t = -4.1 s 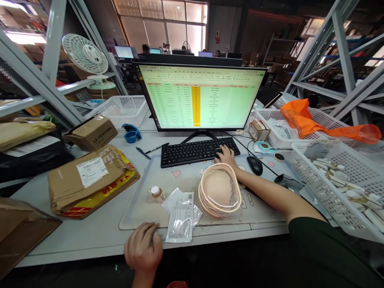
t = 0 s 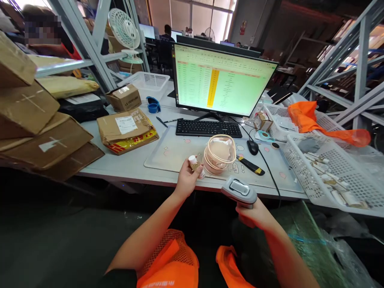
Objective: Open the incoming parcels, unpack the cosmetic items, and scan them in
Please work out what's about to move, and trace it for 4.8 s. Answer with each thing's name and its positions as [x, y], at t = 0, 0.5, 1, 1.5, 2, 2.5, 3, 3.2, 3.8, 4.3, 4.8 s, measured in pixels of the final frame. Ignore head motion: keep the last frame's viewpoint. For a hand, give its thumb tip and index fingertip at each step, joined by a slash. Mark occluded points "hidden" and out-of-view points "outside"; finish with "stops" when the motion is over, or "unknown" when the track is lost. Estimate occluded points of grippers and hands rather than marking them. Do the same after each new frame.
small bottle with white cap: [196, 166] [169, 163] [166, 162] [166, 163] [166, 163] [166, 163] [166, 164] [166, 163] [167, 162] [181, 166] [324, 179]
gray handheld barcode scanner: [240, 193] [274, 170] stops
left hand: [203, 166]/[196, 158] [175, 162]/[170, 159] [173, 162]/[168, 160] [173, 162]/[167, 160] [173, 162]/[166, 160] [173, 162]/[166, 160] [173, 163]/[166, 160] [173, 163]/[167, 160] [174, 162]/[168, 160] [188, 168]/[183, 162] [217, 157]/[208, 146]
right hand: [232, 208]/[229, 194] [274, 170]/[277, 171] [224, 136]/[224, 132] [222, 136]/[225, 132] [225, 138]/[227, 133] [225, 137]/[226, 134] [216, 129]/[217, 124] [220, 137]/[222, 134] [219, 139]/[221, 135] [234, 147]/[232, 139] [318, 175]/[321, 173]

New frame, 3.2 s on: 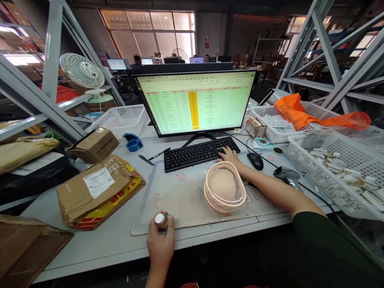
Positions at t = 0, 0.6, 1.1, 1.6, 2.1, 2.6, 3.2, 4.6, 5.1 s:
small bottle with white cap: [161, 221] [162, 220] [181, 221] [362, 192] hidden hidden hidden hidden hidden
larger clear pink-trimmed cosmetic pouch: [224, 186] [224, 186] [224, 186] [225, 183] [215, 188] [195, 172] [213, 174] stops
left hand: [170, 218]/[162, 213] [171, 217]/[163, 213] [191, 221]/[183, 211] [224, 200]/[209, 184] [209, 205]/[201, 189] [165, 172]/[179, 160] [190, 178]/[198, 164] [190, 187]/[188, 163] [187, 182]/[189, 160]
right hand: [218, 158]/[218, 153] [217, 161]/[218, 155] [239, 176]/[233, 165] [355, 189]/[354, 183] [244, 211]/[238, 186] [215, 174]/[209, 155] [227, 186]/[230, 161] [219, 193]/[227, 164] [216, 196]/[219, 165]

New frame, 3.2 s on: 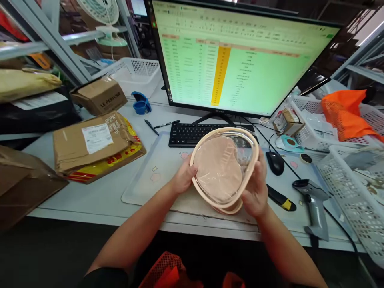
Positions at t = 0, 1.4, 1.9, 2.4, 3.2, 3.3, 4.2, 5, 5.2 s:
larger clear pink-trimmed cosmetic pouch: [224, 167] [225, 168] [226, 166] [226, 163] [237, 179] [240, 179] [231, 163] [217, 166] [187, 195]
left hand: [195, 165]/[208, 150] [193, 180]/[197, 146] [190, 171]/[199, 143] [196, 171]/[194, 140] unknown
right hand: [240, 190]/[258, 162] [224, 189]/[246, 160] [220, 191]/[235, 159] unknown

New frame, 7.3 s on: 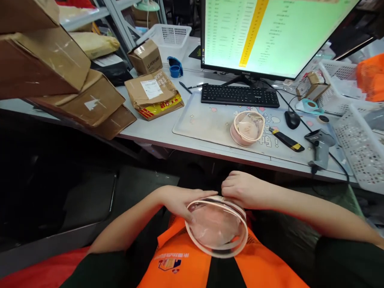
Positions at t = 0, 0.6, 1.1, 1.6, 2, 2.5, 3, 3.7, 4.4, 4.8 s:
larger clear pink-trimmed cosmetic pouch: [217, 226] [219, 195] [209, 171] [210, 176] [226, 185] [227, 189] stops
left hand: [189, 230]/[216, 192] [200, 176]/[205, 169] [189, 168]/[189, 160] [191, 177]/[188, 167] [216, 201]/[205, 172] [211, 206]/[209, 180] [211, 202]/[213, 181] [200, 197]/[208, 183] [204, 196]/[209, 184] [204, 194]/[209, 183]
right hand: [224, 197]/[233, 199] [223, 172]/[224, 173] [232, 180]/[229, 172] [222, 187]/[219, 166] [249, 164]/[248, 169] [255, 160]/[255, 153] [256, 169]/[254, 172] [255, 166]/[253, 167] [261, 172]/[258, 176] [259, 175]/[260, 175]

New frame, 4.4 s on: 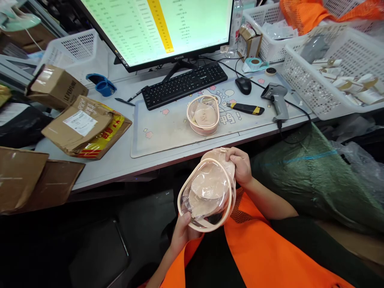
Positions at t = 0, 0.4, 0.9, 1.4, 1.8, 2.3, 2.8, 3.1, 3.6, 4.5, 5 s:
left hand: [187, 210]/[193, 190] [186, 207]/[193, 189] [189, 208]/[194, 189] [189, 209]/[196, 190] [191, 208]/[191, 186] [185, 209]/[194, 193] [185, 210]/[195, 194] [187, 210]/[195, 191] [188, 209]/[195, 188] [205, 208]/[187, 182] [199, 202]/[191, 181]
right hand: [229, 158]/[228, 162] [229, 160]/[229, 160] [232, 162]/[231, 166] [234, 159]/[233, 165] [226, 156]/[232, 153] [227, 159]/[230, 163] [228, 162]/[231, 165] [228, 162]/[230, 165] [232, 162]/[228, 159] [219, 170]/[222, 170] [224, 164]/[223, 160]

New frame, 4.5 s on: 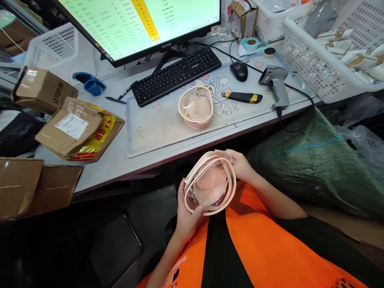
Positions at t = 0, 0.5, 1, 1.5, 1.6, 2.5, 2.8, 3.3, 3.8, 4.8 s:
larger clear pink-trimmed cosmetic pouch: [210, 184] [210, 184] [210, 184] [214, 186] [214, 187] [208, 187] [198, 183] [139, 150] [130, 144] [124, 140]
black and yellow utility knife: [244, 97] [244, 97] [244, 97] [244, 97] [244, 97] [244, 97] [244, 97] [235, 96] [227, 106] [227, 106]
black wired computer mouse: [239, 71] [239, 71] [239, 71] [239, 71] [239, 71] [239, 71] [239, 71] [239, 71] [235, 70] [232, 68]
left hand: [202, 205]/[183, 179] [196, 199]/[189, 177] [197, 198]/[188, 177] [199, 199]/[189, 176] [201, 199]/[190, 176] [191, 196]/[189, 178] [177, 189]/[182, 176] [127, 166]/[112, 161] [107, 153]/[104, 146] [157, 96]/[149, 91]
right hand: [215, 165]/[219, 164] [220, 159]/[219, 154] [221, 158]/[220, 160] [228, 152]/[223, 149] [230, 149]/[222, 150] [225, 158]/[221, 159] [217, 171]/[207, 166] [238, 102]/[240, 92] [230, 73]/[236, 61] [229, 72]/[230, 64]

